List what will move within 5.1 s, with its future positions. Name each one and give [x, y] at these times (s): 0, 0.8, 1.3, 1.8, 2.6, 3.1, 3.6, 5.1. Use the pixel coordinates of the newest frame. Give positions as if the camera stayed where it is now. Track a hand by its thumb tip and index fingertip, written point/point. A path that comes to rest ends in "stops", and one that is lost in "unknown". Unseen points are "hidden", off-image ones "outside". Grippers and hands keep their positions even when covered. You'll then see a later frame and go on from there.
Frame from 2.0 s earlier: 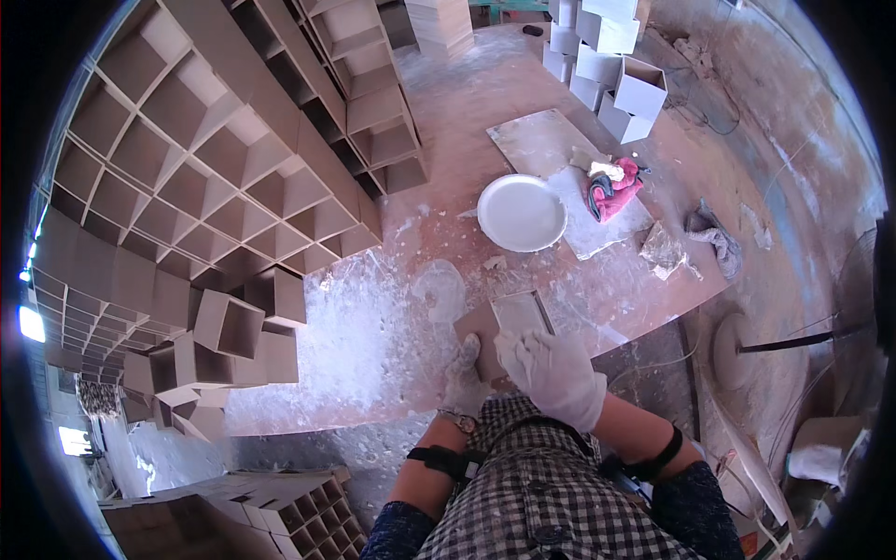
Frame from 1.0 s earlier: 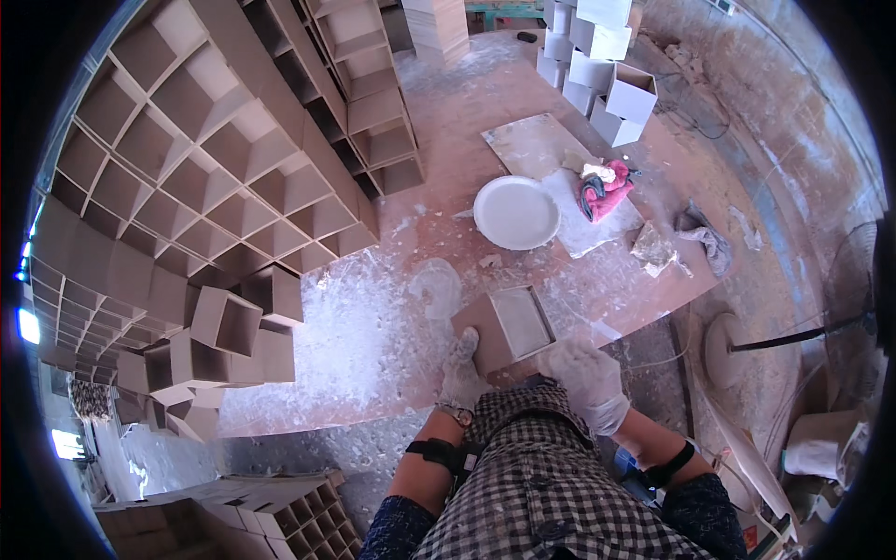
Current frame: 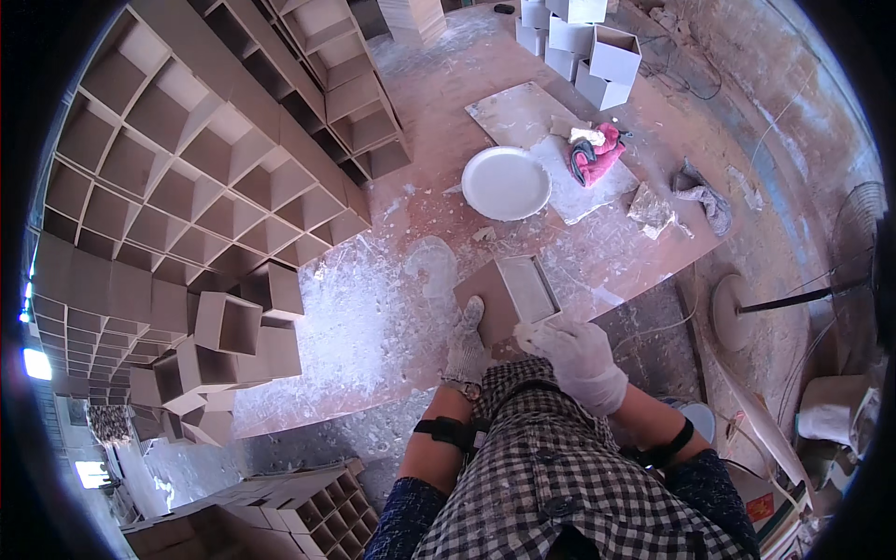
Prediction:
small open-topped wooden box: [507, 300] [499, 308] [499, 306] [505, 308] [504, 308] [495, 310] [504, 303] [480, 262]
off-white wiping rag: [532, 337] [564, 269] [523, 286] [548, 269] [554, 271] [513, 260] [567, 287] [608, 217]
left hand: [474, 301]/[487, 293] [464, 308]/[478, 299] [475, 305]/[489, 294] [475, 309]/[489, 300] [470, 311]/[485, 299] [472, 306]/[487, 295] [470, 306]/[483, 293] [454, 293]/[441, 270]
right hand: [546, 350]/[528, 334] [557, 263]/[552, 274] [515, 263]/[511, 258] [541, 267]/[534, 261] [559, 275]/[555, 270] [511, 273]/[508, 267] [573, 294]/[560, 277] [625, 213]/[597, 188]

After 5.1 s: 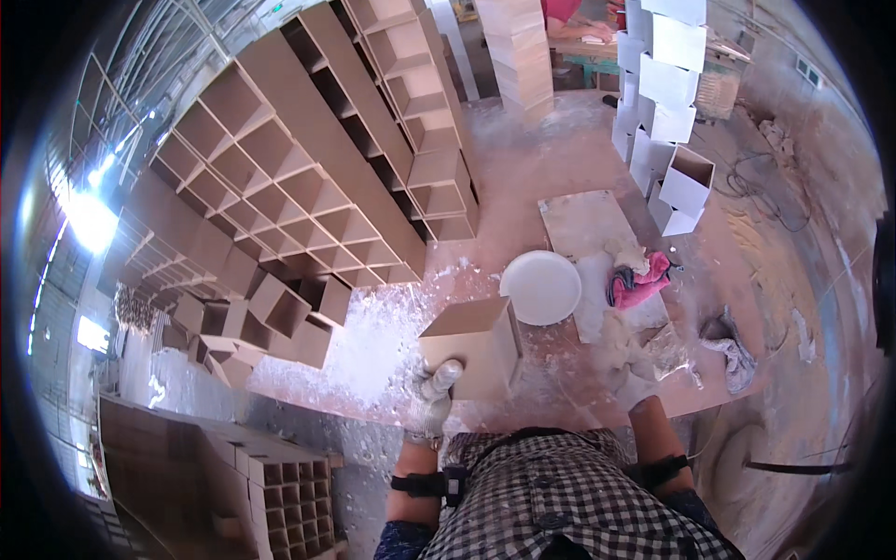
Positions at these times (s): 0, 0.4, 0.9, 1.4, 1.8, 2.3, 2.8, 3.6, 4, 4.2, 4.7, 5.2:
small open-topped wooden box: [473, 349] [498, 358] [491, 375] [496, 373] [498, 362] [502, 367] [506, 367] [501, 368] [506, 367] [501, 368] [498, 358] [509, 364]
off-white wiping rag: [613, 346] [616, 350] [613, 363] [593, 347] [535, 317] [550, 367] [516, 329] [533, 366] [509, 325] [521, 352] [584, 352] [537, 326]
left hand: [440, 365]/[444, 343] [508, 384]/[505, 374] [488, 412]/[502, 397] [515, 407]/[516, 401] [525, 392]/[521, 373] [511, 403]/[513, 387] [516, 398]/[516, 384] [515, 402]/[513, 387] [514, 398]/[518, 382] [513, 399]/[514, 385] [538, 386]/[523, 365] [511, 399]/[509, 385]
right hand: [630, 347]/[615, 316] [622, 340]/[615, 318] [618, 352]/[612, 335] [593, 343]/[586, 323] [531, 319]/[523, 303] [550, 369]/[548, 360] [511, 329]/[508, 327] [531, 375]/[533, 368] [503, 321]/[503, 318] [520, 346]/[525, 349] [589, 343]/[577, 331] [533, 319]/[531, 307]

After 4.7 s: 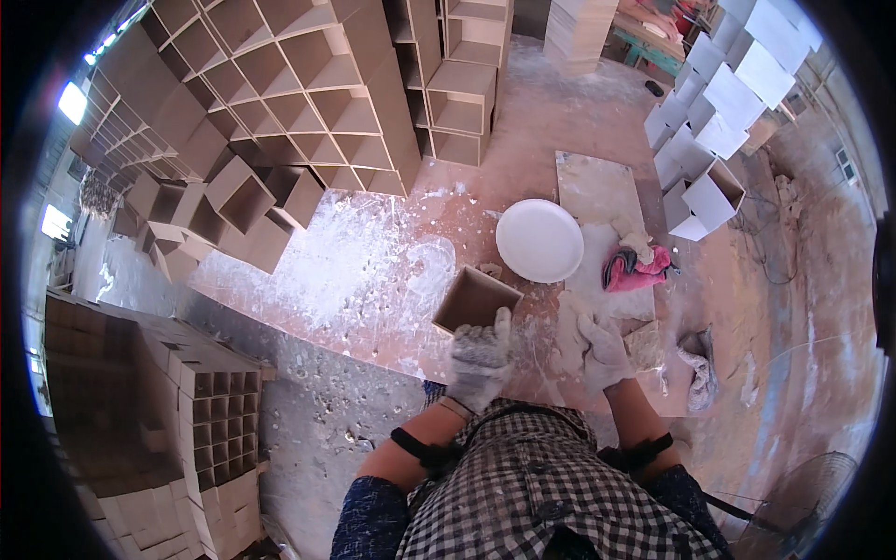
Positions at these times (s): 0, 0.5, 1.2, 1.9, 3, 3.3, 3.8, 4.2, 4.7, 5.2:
off-white wiping rag: [573, 325] [528, 281] [530, 297] [564, 322] [494, 344] [521, 340] [524, 287] [524, 345] [488, 369] [525, 281]
left hand: [513, 347]/[503, 320] [479, 354]/[481, 337] [481, 354]/[481, 339] [504, 363]/[507, 332] [464, 346]/[466, 334] [473, 345]/[473, 329] [466, 354]/[470, 329] [461, 353]/[465, 335] [464, 351]/[465, 336] [487, 348]/[487, 325]
right hand: [582, 318]/[571, 300] [526, 273]/[526, 259] [532, 291]/[525, 283] [566, 309]/[558, 291] [487, 338]/[485, 347] [517, 340]/[512, 340] [524, 282]/[518, 271] [522, 338]/[518, 339] [488, 357]/[488, 358] [525, 283]/[526, 262]

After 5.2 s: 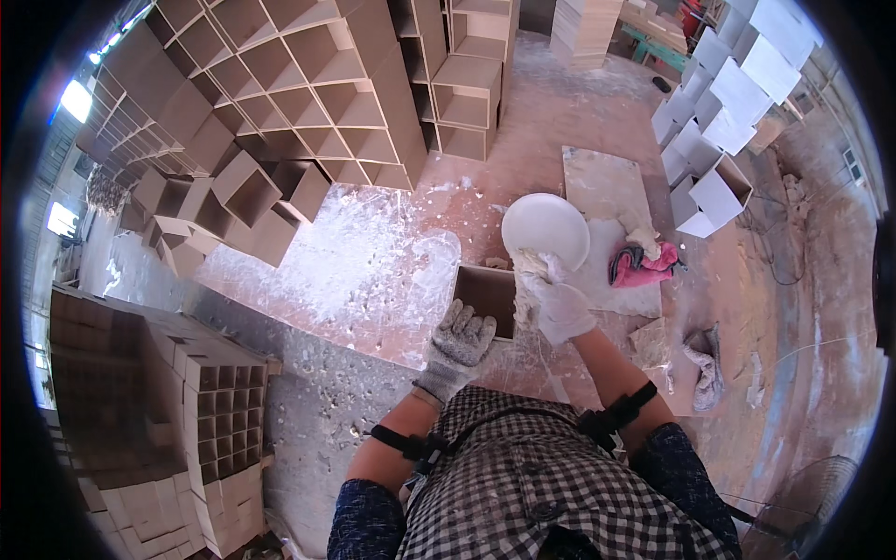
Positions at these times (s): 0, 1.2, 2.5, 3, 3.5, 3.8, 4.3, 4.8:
off-white wiping rag: [529, 276] [575, 342] [552, 332] [551, 329] [549, 331] [555, 340] [573, 352] [591, 354]
left hand: [490, 343]/[490, 320] [483, 340]/[481, 325] [516, 438]/[553, 408] [526, 443]/[560, 416] [520, 446]/[554, 420] [505, 433]/[537, 409] [451, 323]/[464, 293] [463, 345]/[475, 317]
right hand: [528, 278]/[530, 257] [571, 332]/[567, 319] [554, 320]/[553, 312] [552, 323]/[554, 315] [554, 320]/[556, 306] [561, 326]/[564, 315] [579, 328]/[584, 316] [594, 335]/[600, 321]

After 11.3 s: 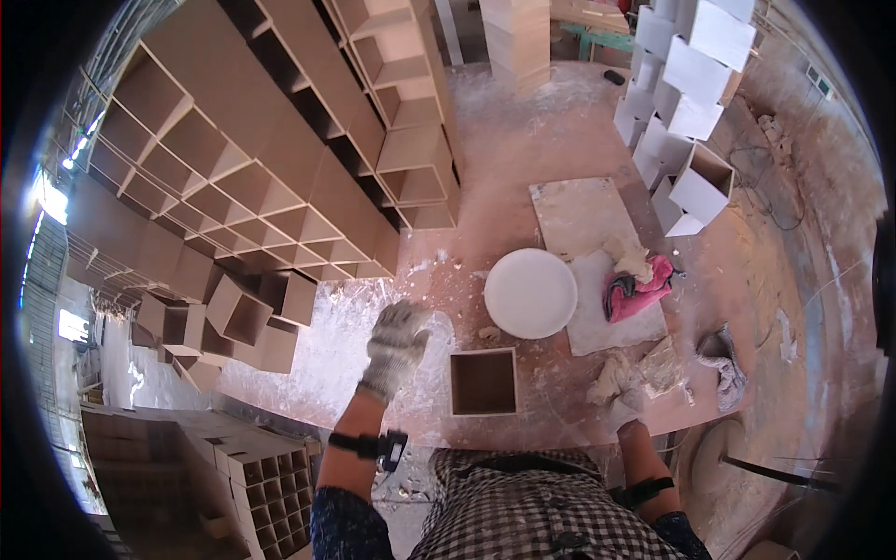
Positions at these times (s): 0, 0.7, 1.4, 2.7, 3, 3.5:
off-white wiping rag: [612, 381] [614, 379] [613, 370] [581, 332] [602, 353] [633, 363]
left hand: [425, 333]/[427, 312] [480, 340]/[477, 334] [360, 440]/[357, 435] [462, 424]/[464, 414] [487, 403]/[485, 398] [498, 378]/[496, 358]
right hand: [618, 373]/[616, 360] [615, 374]/[620, 362] [607, 356]/[608, 341] [575, 339]/[582, 333] [588, 347]/[595, 341] [623, 365]/[622, 351]

